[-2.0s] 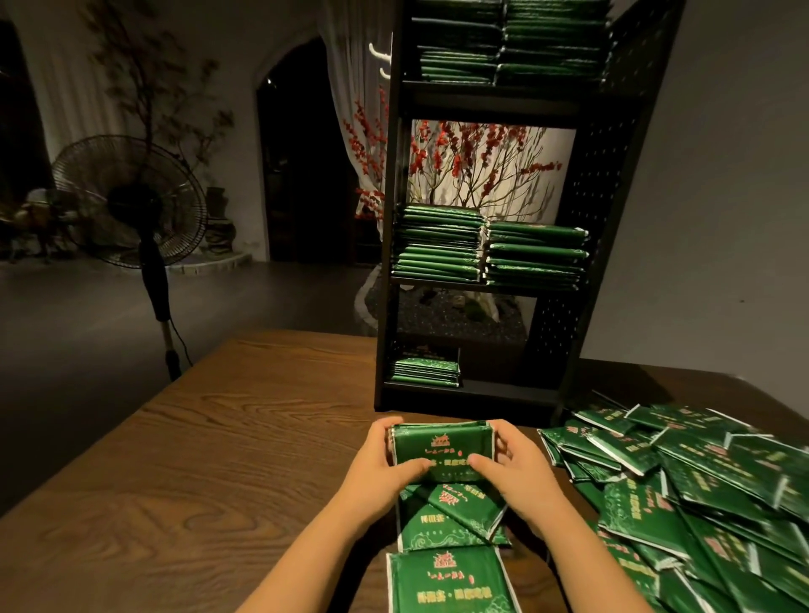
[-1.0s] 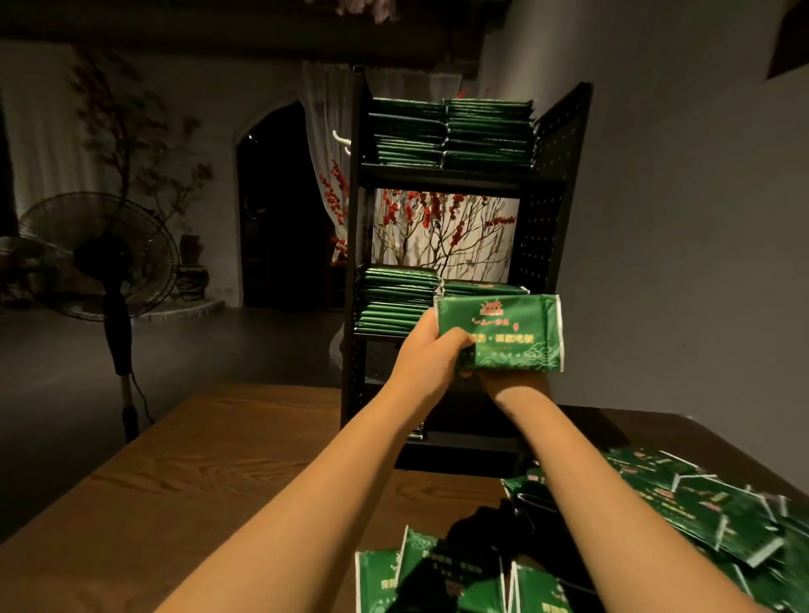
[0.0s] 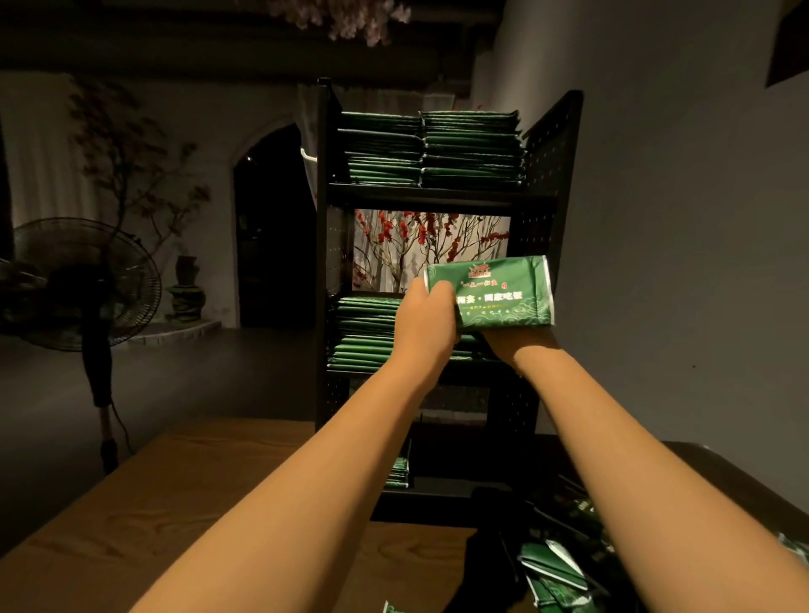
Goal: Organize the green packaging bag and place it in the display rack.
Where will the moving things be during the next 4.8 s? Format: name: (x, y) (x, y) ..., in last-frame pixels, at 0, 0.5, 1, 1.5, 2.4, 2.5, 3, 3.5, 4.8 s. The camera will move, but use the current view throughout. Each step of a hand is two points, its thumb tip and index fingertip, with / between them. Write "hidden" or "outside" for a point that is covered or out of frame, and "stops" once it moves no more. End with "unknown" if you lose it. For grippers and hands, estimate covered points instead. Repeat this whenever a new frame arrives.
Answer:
stack of green packets: (489, 293) (483, 277) (487, 287) (482, 304) (478, 306) stops
left hand: (448, 290)/(455, 292) (442, 280)/(447, 283) (449, 286)/(422, 285) (457, 311)/(442, 299) (453, 315)/(444, 310) (453, 320)/(444, 317) (453, 427)/(457, 434) outside outside
right hand: (473, 313)/(476, 302) (505, 295)/(490, 285) (523, 273)/(537, 274) (510, 298)/(525, 292) (519, 314)/(523, 326) (521, 316)/(523, 326) (464, 434)/(452, 438) (436, 610)/(428, 584) (402, 612)/outside

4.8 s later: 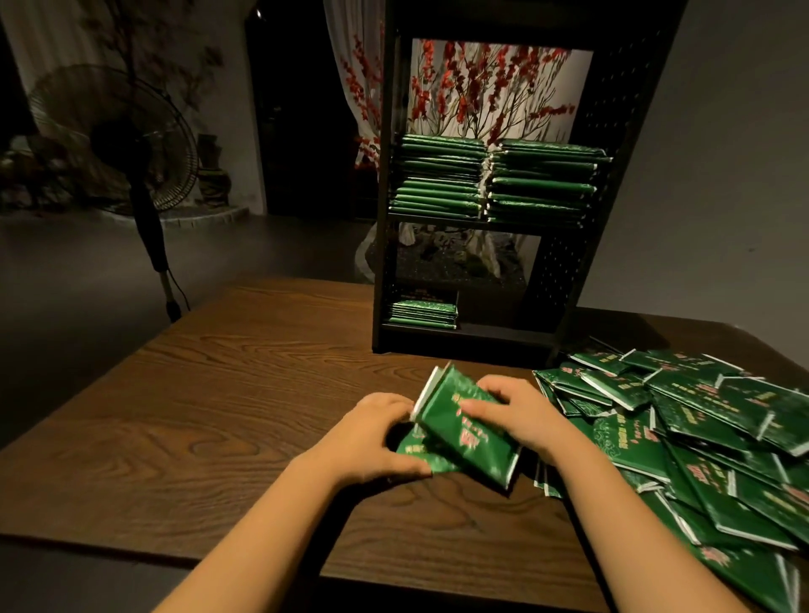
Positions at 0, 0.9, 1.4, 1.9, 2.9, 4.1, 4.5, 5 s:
stack of green packets: (458, 430) (436, 432) (446, 397) (450, 401) (471, 365) (542, 218) (542, 215) (538, 210)
left hand: (429, 469)/(426, 414) (425, 436)/(396, 357) (421, 408)/(413, 342) (427, 416)/(406, 354) (434, 379)/(437, 366) (513, 221)/(517, 234) (513, 216)/(516, 227) (517, 213)/(522, 225)
right hand: (457, 404)/(466, 408) (422, 431)/(428, 385) (455, 417)/(478, 366) (459, 414)/(482, 370) (503, 380)/(497, 363) (576, 229)/(563, 241) (573, 225)/(562, 238) (574, 208)/(556, 231)

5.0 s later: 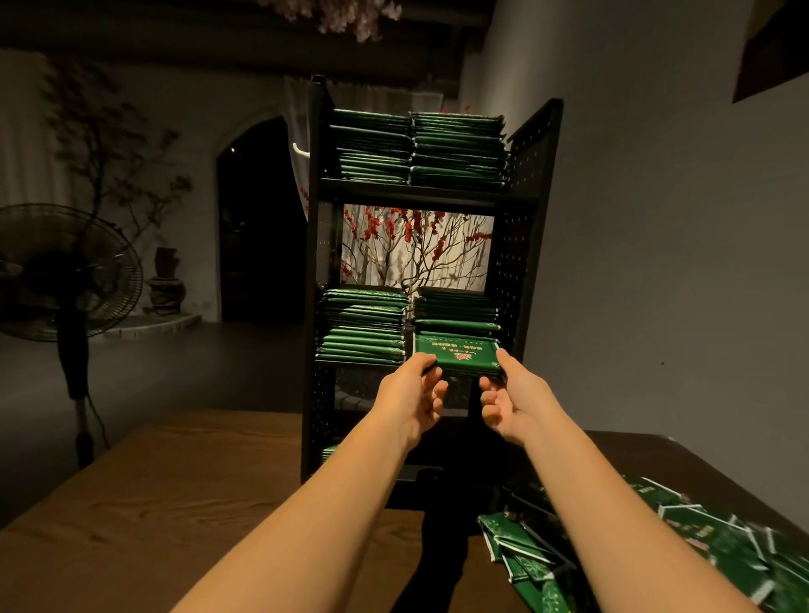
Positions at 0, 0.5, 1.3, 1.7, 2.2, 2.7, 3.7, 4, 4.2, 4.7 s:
loose pile of green packets: (657, 543) (657, 543) (657, 543) (657, 543) (657, 543) outside (705, 607) outside outside outside
left hand: (438, 359)/(443, 373) (432, 355)/(441, 362) (435, 361)/(442, 358) (455, 412)/(463, 413) (508, 555)/(512, 558) outside/(598, 565) outside/(661, 537) outside/(650, 545) outside/(636, 556) outside/(543, 570)
right hand: (491, 351)/(479, 370) (481, 358)/(472, 368) (484, 365)/(475, 365) (472, 402)/(468, 403) (529, 544)/(528, 558) (608, 586)/(602, 559) (691, 577)/(691, 534) (680, 587)/(681, 540) (667, 601)/(671, 550) outside/(588, 559)

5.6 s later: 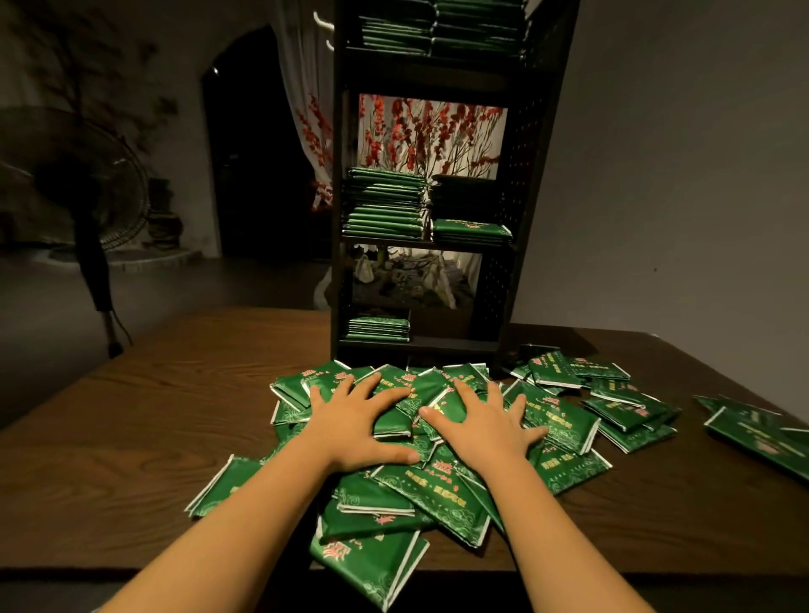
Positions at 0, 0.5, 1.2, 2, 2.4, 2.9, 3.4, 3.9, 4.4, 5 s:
loose pile of green packets: (423, 449) (418, 454) (405, 453) (401, 424) stops
stack of green packets: hidden hidden (394, 390) (398, 373) (395, 360) (389, 351) (380, 335) (393, 351) (394, 363) (393, 370)
left hand: (420, 457)/(411, 385) (434, 462)/(415, 394) (404, 438)/(391, 396) (389, 358)/(372, 345) (387, 349)/(374, 335) (396, 356)/(369, 321) (378, 334)/(373, 331) (381, 367)/(367, 330) (379, 361)/(356, 321) (369, 368)/(359, 315)
right hand: (419, 406)/(456, 377) (430, 408)/(445, 391) (424, 409)/(432, 386) (397, 369)/(413, 337) (406, 356)/(418, 314) (414, 341)/(412, 323) (432, 333)/(406, 340) (416, 361)/(422, 332) (410, 363)/(415, 336) (409, 370)/(415, 335)

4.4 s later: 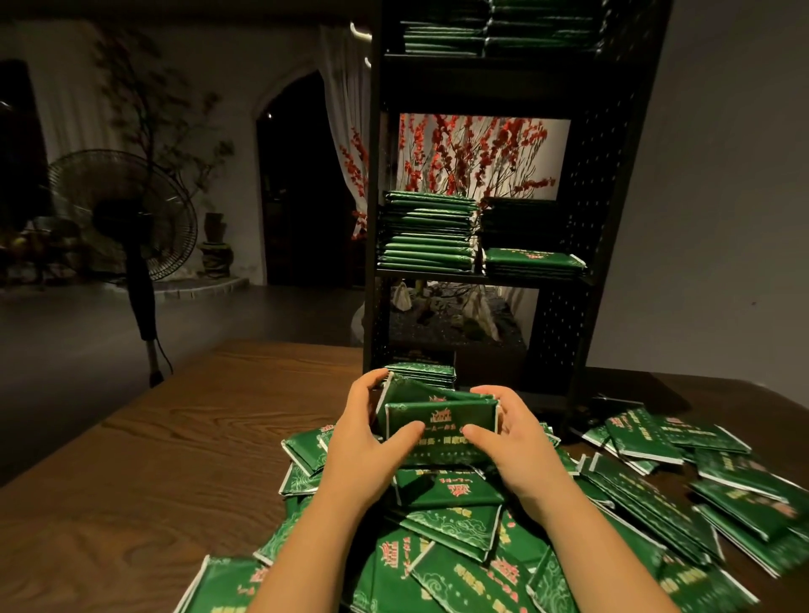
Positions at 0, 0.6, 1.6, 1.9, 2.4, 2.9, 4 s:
stack of green packets: (439, 426) (439, 435) (499, 305) (537, 230) (532, 238) stops
left hand: (420, 424)/(393, 371) (408, 432)/(396, 364) (461, 305)/(449, 343) (498, 247)/(500, 264) (502, 228)/(506, 256) (506, 234)/(525, 243) (415, 402)/(417, 410)
right hand: (459, 426)/(465, 391) (458, 434)/(465, 389) (535, 309)/(527, 303) (582, 224)/(579, 249) (572, 236)/(567, 245) (550, 249)/(543, 252) (443, 410)/(443, 419)

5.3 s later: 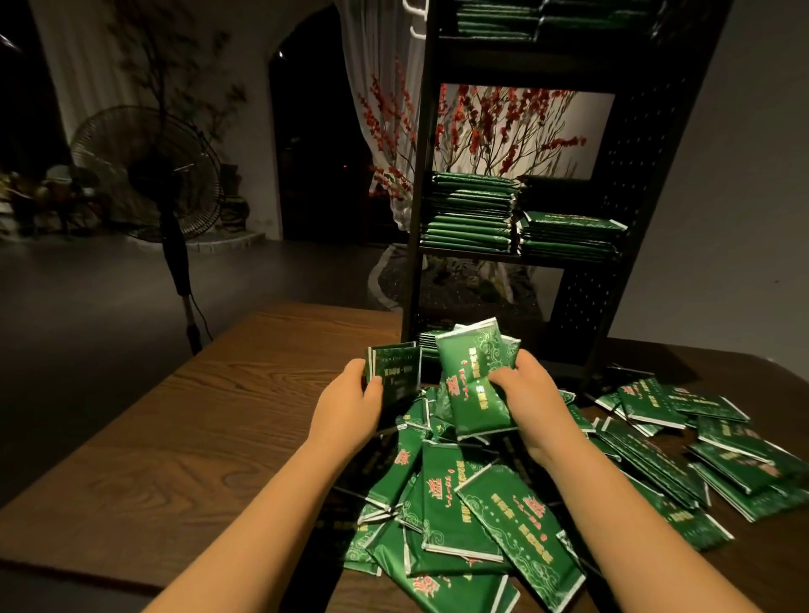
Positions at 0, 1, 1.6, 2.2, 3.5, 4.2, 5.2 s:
stack of green packets: (461, 377) (454, 414) (439, 397) (472, 432) (577, 201) stops
left hand: (376, 372)/(372, 384) (451, 409)/(442, 367) (443, 410)/(433, 393) (436, 447)/(430, 434) (551, 194)/(558, 210) (554, 207)/(558, 206) (453, 324)/(457, 335)
right hand: (488, 374)/(491, 376) (462, 413)/(466, 368) (463, 419)/(471, 399) (492, 442)/(505, 399) (603, 194)/(585, 217) (611, 210)/(591, 213) (464, 369)/(455, 367)

